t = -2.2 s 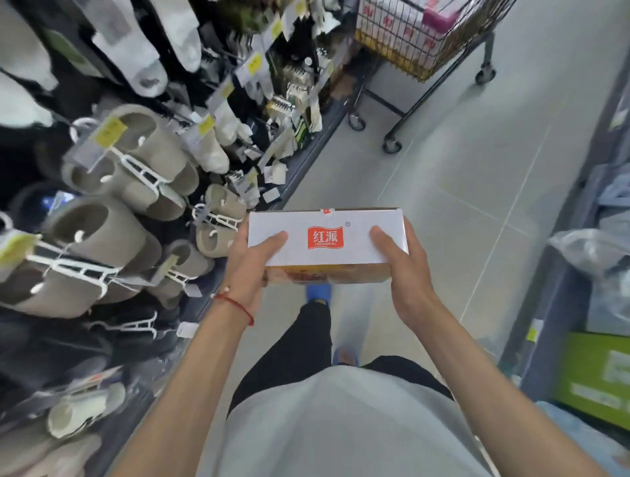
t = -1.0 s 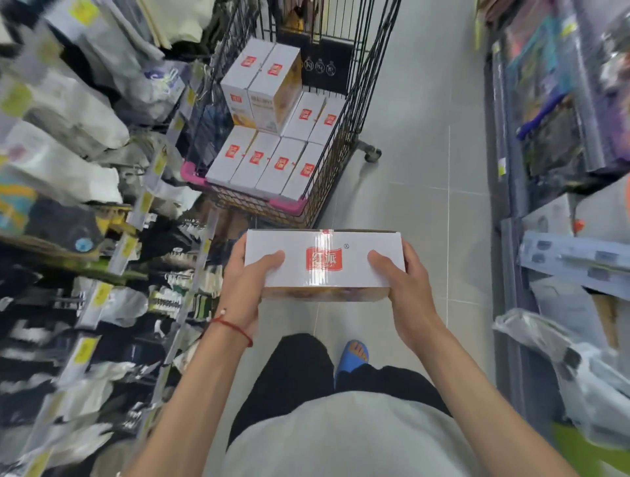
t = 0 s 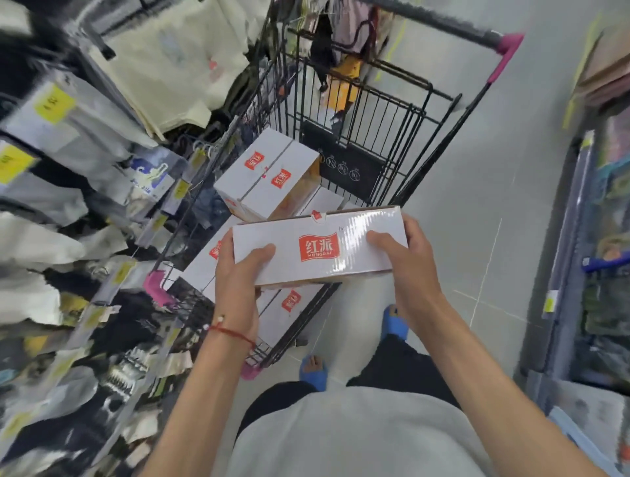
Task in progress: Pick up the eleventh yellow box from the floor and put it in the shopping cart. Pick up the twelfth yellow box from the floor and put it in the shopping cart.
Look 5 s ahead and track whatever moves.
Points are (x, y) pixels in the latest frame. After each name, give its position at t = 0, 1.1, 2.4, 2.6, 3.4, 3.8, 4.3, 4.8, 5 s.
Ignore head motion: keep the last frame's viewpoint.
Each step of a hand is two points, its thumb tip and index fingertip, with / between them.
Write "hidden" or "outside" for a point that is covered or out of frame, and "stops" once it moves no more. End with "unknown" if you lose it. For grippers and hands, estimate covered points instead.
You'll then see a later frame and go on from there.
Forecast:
yellow and white snack box: (320, 247) (315, 200) (311, 205) (309, 198) (314, 195) (314, 195) hidden hidden hidden
left hand: (271, 250)/(258, 227) (288, 200)/(275, 200) (288, 209)/(270, 213) (299, 213)/(281, 221) (315, 355)/(298, 350) outside outside outside outside
right hand: (372, 232)/(381, 212) (329, 163)/(323, 145) (326, 171)/(319, 159) (332, 168)/(323, 156) (316, 303)/(297, 305) outside outside outside outside

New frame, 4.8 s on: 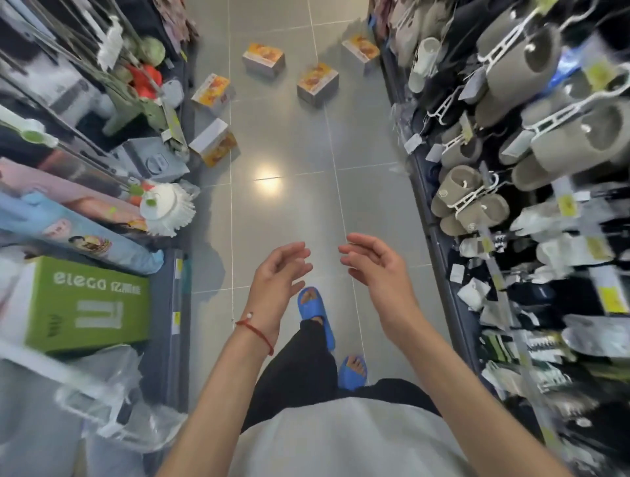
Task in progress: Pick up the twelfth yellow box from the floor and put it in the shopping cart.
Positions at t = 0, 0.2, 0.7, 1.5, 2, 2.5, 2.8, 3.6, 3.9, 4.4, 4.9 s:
yellow and white snack box: (214, 143) (214, 143) (214, 143) (214, 143) (214, 143) (214, 143) (214, 143) (226, 138) (227, 139) (223, 122) (200, 59)
left hand: (300, 260)/(306, 246) (285, 202)/(290, 191) (234, 83)/(238, 75) (180, 27)/(180, 28) (173, 67)/(172, 63) (194, 118)/(196, 122) (194, 132)/(195, 152) (202, 131)/(210, 151) (207, 137)/(213, 139) (201, 118)/(206, 123) (172, 51)/(171, 52)
right hand: (349, 259)/(346, 240) (330, 191)/(326, 174) (273, 78)/(269, 69) (206, 14)/(205, 16) (203, 53)/(205, 58) (207, 90)/(217, 101) (214, 110)/(223, 120) (227, 114)/(230, 123) (226, 120)/(228, 127) (230, 104)/(228, 105) (215, 44)/(214, 42)

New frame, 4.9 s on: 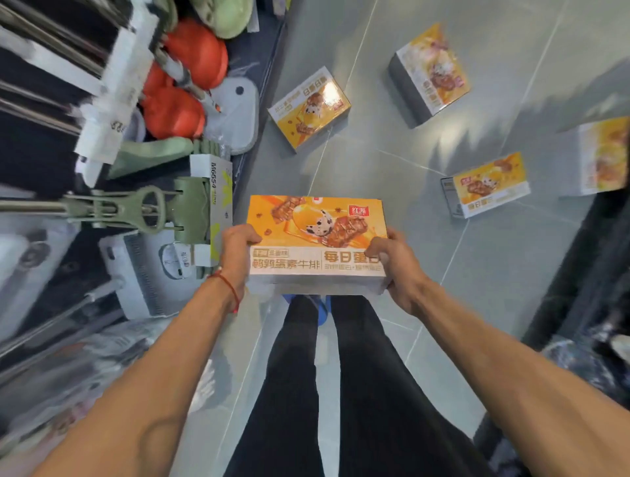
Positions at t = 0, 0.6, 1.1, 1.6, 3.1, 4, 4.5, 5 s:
yellow and white snack box: (316, 244) (363, 259) outside outside outside outside outside outside
left hand: (261, 240)/(256, 239) (254, 217)/(230, 216) (384, 466)/(369, 432) outside outside outside outside outside
right hand: (366, 258)/(365, 235) (458, 314)/(501, 238) outside outside outside outside outside outside

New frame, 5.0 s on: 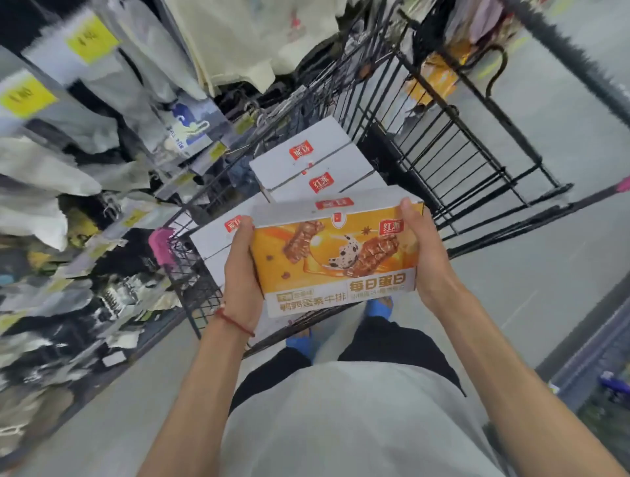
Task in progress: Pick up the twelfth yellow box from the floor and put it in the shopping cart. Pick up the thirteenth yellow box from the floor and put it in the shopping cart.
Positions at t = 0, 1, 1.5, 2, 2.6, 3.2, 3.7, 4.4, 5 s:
yellow and white snack box: (335, 256) (364, 245) (366, 243) (364, 243) (370, 242) (370, 242) hidden hidden hidden
left hand: (250, 218)/(290, 220) (333, 261)/(327, 254) (332, 257)/(326, 254) (323, 261)/(317, 252) (279, 352)/(270, 333) outside outside outside outside
right hand: (399, 202)/(392, 210) (396, 231)/(400, 205) (392, 233)/(392, 207) (387, 235)/(387, 218) (331, 284)/(318, 272) outside outside outside outside

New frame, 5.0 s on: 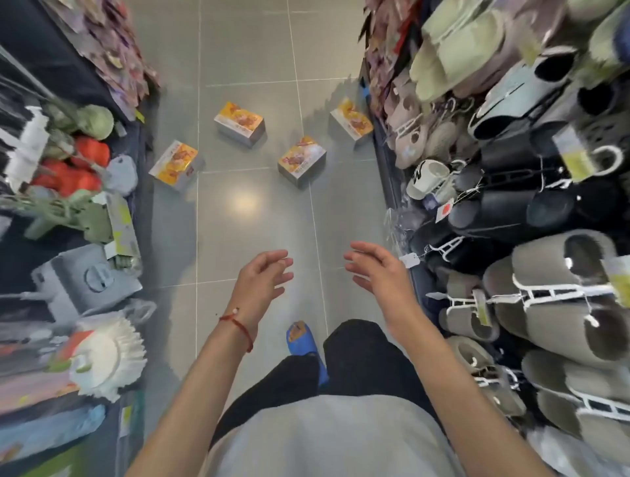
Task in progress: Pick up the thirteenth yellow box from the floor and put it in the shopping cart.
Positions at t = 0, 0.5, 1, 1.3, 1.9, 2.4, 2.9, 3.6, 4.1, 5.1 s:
yellow and white snack box: (302, 160) (302, 160) (302, 160) (302, 160) (302, 160) (302, 161) (304, 167) (294, 132) (291, 75) (288, 27)
left hand: (283, 263)/(289, 254) (280, 107)/(285, 108) (273, 45)/(276, 45) (263, 50)/(265, 50) (281, 117)/(284, 119) (277, 153)/(283, 155) (281, 157)/(286, 164) (267, 108)/(271, 118) (256, 36)/(257, 62) outside
right hand: (353, 259)/(349, 246) (335, 104)/(332, 97) (311, 35)/(309, 37) (304, 36)/(303, 38) (310, 100)/(308, 104) (310, 135)/(313, 141) (303, 133)/(304, 147) (301, 91)/(306, 113) (307, 24)/(305, 43) outside/(318, 7)

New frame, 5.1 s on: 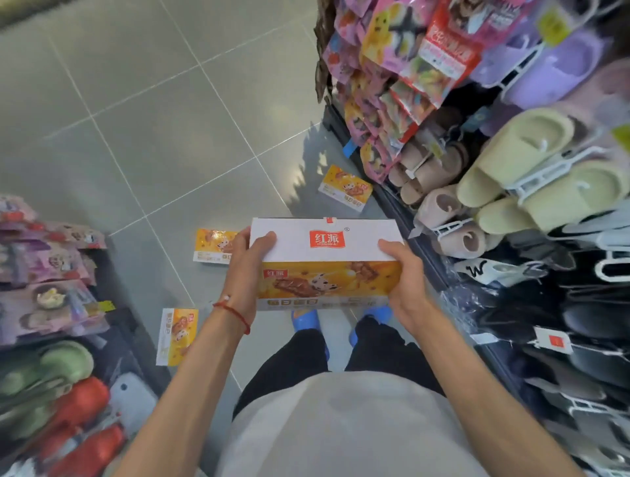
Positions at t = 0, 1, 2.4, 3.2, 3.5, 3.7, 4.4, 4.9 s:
yellow and white snack box: (326, 260) outside outside outside outside outside outside outside
left hand: (274, 233)/(266, 228) outside outside outside outside outside outside outside
right hand: (379, 244)/(372, 238) outside outside outside outside outside outside outside

